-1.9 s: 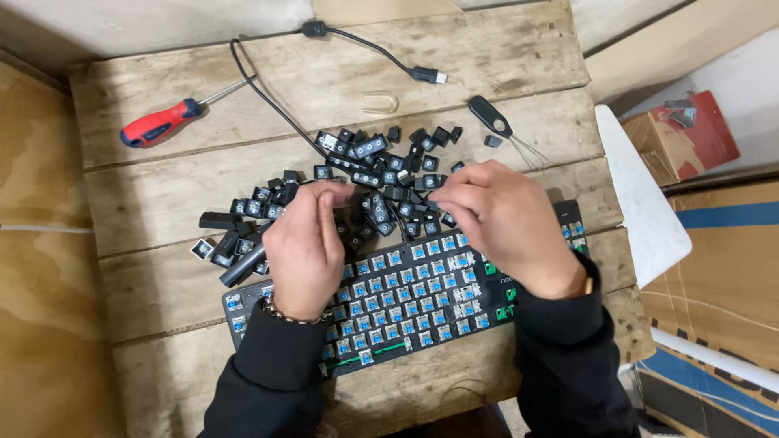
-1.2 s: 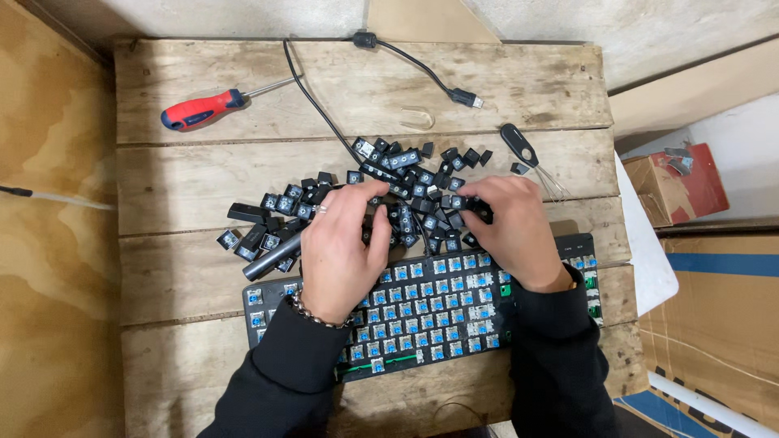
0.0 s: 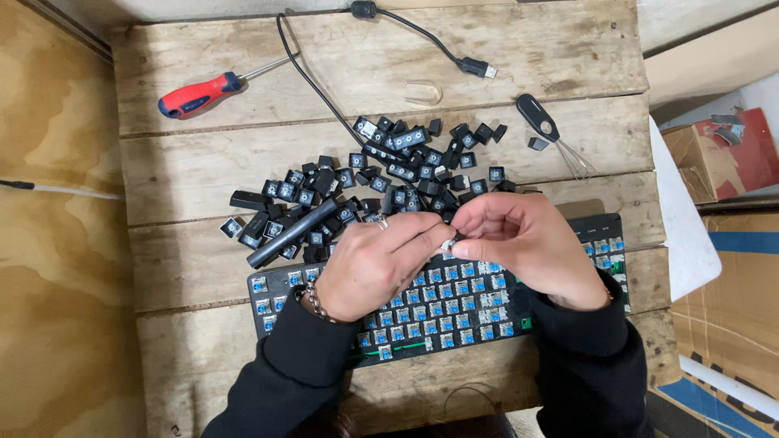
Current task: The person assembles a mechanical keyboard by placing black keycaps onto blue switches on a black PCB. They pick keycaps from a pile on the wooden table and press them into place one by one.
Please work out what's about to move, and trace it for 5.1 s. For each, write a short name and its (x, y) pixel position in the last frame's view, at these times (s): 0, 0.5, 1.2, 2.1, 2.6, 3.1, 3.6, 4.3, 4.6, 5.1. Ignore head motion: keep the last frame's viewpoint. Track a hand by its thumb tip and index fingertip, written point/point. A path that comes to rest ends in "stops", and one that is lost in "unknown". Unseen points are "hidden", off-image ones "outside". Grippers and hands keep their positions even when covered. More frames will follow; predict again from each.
blue-stem keyboard switch: (447, 247) (448, 248) hidden hidden hidden hidden hidden (426, 228) (425, 228) (485, 211)
small black keycap: (458, 237) (456, 240) (447, 233) (450, 243) (454, 246) (452, 242) (454, 242) (488, 177) stops
left hand: (438, 245)/(447, 235) (435, 246)/(448, 233) (434, 246)/(442, 227) (441, 253)/(444, 238) (445, 256)/(447, 245) (444, 253)/(446, 242) (446, 254)/(449, 240) (422, 234)/(437, 208) (416, 234)/(429, 186) (424, 242)/(436, 185)
right hand: (455, 250)/(448, 229) (458, 253)/(473, 235) (440, 244)/(438, 245) (445, 256)/(446, 264) (448, 261)/(445, 267) (450, 257)/(444, 261) (450, 258)/(446, 263) (491, 198)/(494, 170) (433, 243)/(425, 220) (487, 221)/(479, 201)

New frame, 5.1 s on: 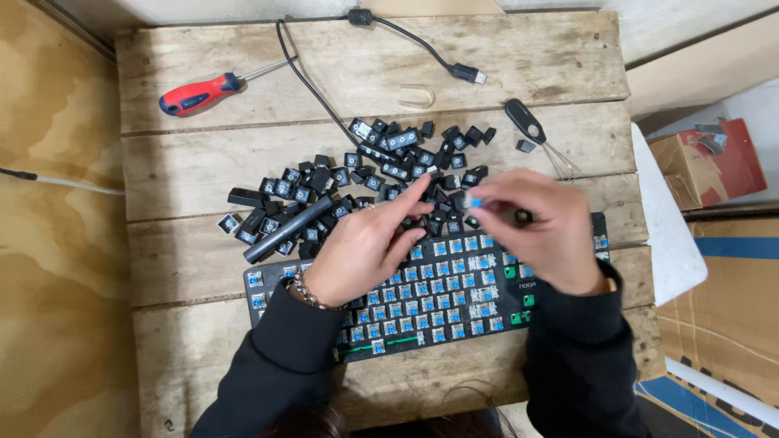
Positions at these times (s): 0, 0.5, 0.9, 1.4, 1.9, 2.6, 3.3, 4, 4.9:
blue-stem keyboard switch: (472, 201) (526, 278) (512, 273) (511, 273) (510, 272) hidden hidden hidden (509, 270)
small black keycap: hidden hidden hidden hidden hidden (467, 178) (448, 204) (452, 229) (424, 209)
left hand: (415, 232)/(426, 176) (426, 240)/(436, 204) (423, 239)/(437, 203) (424, 239)/(438, 203) (425, 238)/(438, 204) (398, 205)/(411, 197) (431, 236)/(446, 211) (442, 241)/(453, 231) (406, 206)/(415, 185)
right hand: (474, 211)/(467, 191) (528, 281)/(525, 275) (518, 270)/(515, 270) (516, 269)/(513, 270) (515, 269)/(512, 275) (461, 185)/(449, 168) (450, 233)/(447, 189) (447, 249)/(443, 247) (488, 244)/(468, 228)

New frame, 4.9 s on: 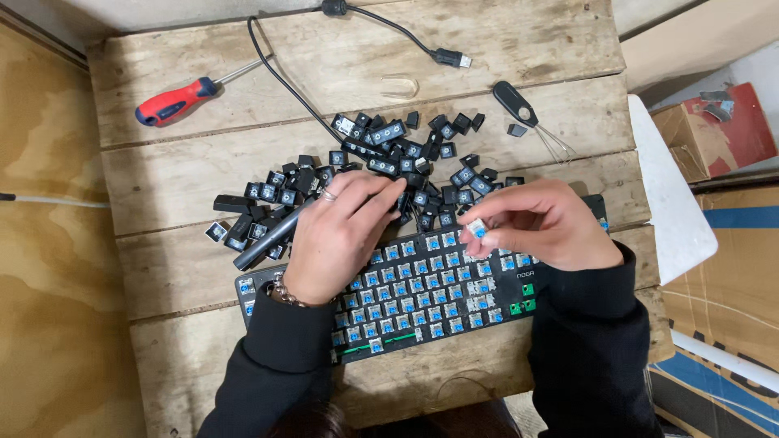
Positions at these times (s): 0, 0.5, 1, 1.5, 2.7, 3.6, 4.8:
blue-stem keyboard switch: (477, 227) (522, 222) (540, 289) (529, 292) (531, 293) (529, 295) hidden
small black keycap: (412, 209) (397, 199) hidden hidden hidden hidden hidden
left hand: (394, 207)/(402, 185) (398, 208)/(396, 177) (403, 217)/(399, 188) (407, 224)/(401, 188) (404, 225)/(399, 185) (404, 225)/(399, 185) (283, 197)/(272, 169)
right hand: (479, 241)/(458, 227) (520, 236)/(510, 217) (535, 305)/(539, 286) (530, 305)/(530, 292) (533, 299)/(534, 289) (533, 296)/(533, 298) (392, 182)/(402, 170)

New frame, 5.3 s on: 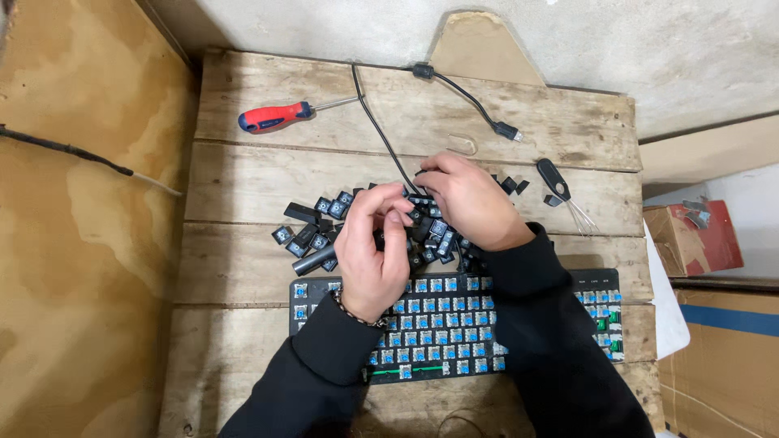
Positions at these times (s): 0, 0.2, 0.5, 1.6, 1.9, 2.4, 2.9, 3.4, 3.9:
blue-stem keyboard switch: hidden hidden (478, 249) (485, 261) (483, 261) (519, 240) (480, 264) (581, 281) (542, 358)
small black keycap: (421, 178) (427, 207) (468, 257) hidden hidden hidden hidden hidden hidden
left hand: (387, 210)/(399, 187) (420, 222)/(426, 188) (469, 261)/(483, 244) (481, 271)/(500, 253) (479, 273)/(500, 248) (441, 244)/(469, 225) (474, 261)/(491, 256) (479, 265)/(487, 224) (478, 264)/(485, 226)
right hand: (430, 186)/(420, 185) (444, 210)/(433, 204) (470, 259)/(478, 233) (476, 270)/(474, 256) (477, 268)/(473, 257) (520, 251)/(513, 231) (480, 265)/(466, 247) (577, 289)/(581, 273) (543, 373)/(544, 359)

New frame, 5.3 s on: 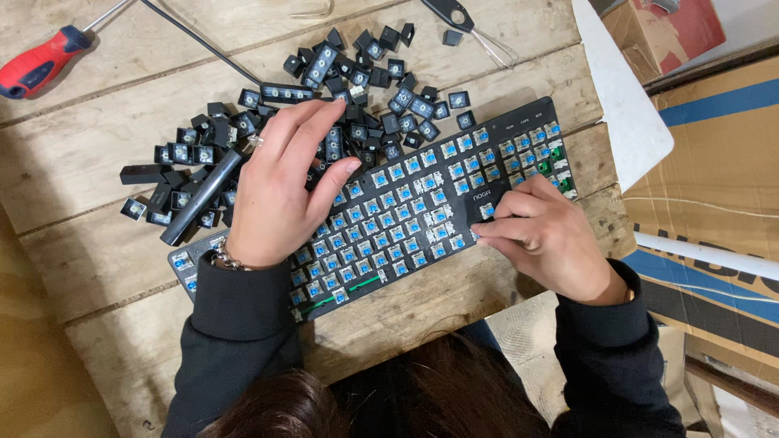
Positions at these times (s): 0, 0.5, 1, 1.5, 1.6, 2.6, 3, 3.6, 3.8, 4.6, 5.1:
left hand: (354, 157)/(339, 103) (354, 159)/(341, 103) (360, 160)/(344, 107) (355, 160)/(341, 105) (355, 160)/(340, 106) (359, 162)/(346, 109) (359, 164)/(346, 111) (362, 165)/(348, 113) stops

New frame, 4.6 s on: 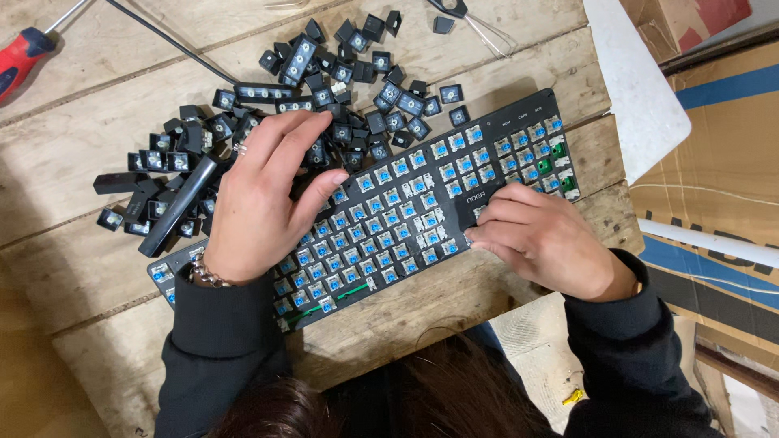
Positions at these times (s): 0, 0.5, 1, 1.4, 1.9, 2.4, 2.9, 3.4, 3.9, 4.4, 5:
blue-stem keyboard switch: (470, 237) (470, 237) (472, 238) (470, 238) (472, 240) (472, 240) (514, 215) (519, 206) (530, 204) (518, 204) (517, 209)
right hand: (473, 241)/(471, 235) (475, 242)/(468, 232) (473, 250)/(470, 230) (474, 241)/(467, 231) (481, 242)/(469, 235) (472, 248)/(464, 232) (513, 225)/(515, 205) (518, 226)/(517, 195) (526, 216)/(525, 198) (521, 211)/(516, 198) (518, 219)/(513, 203)

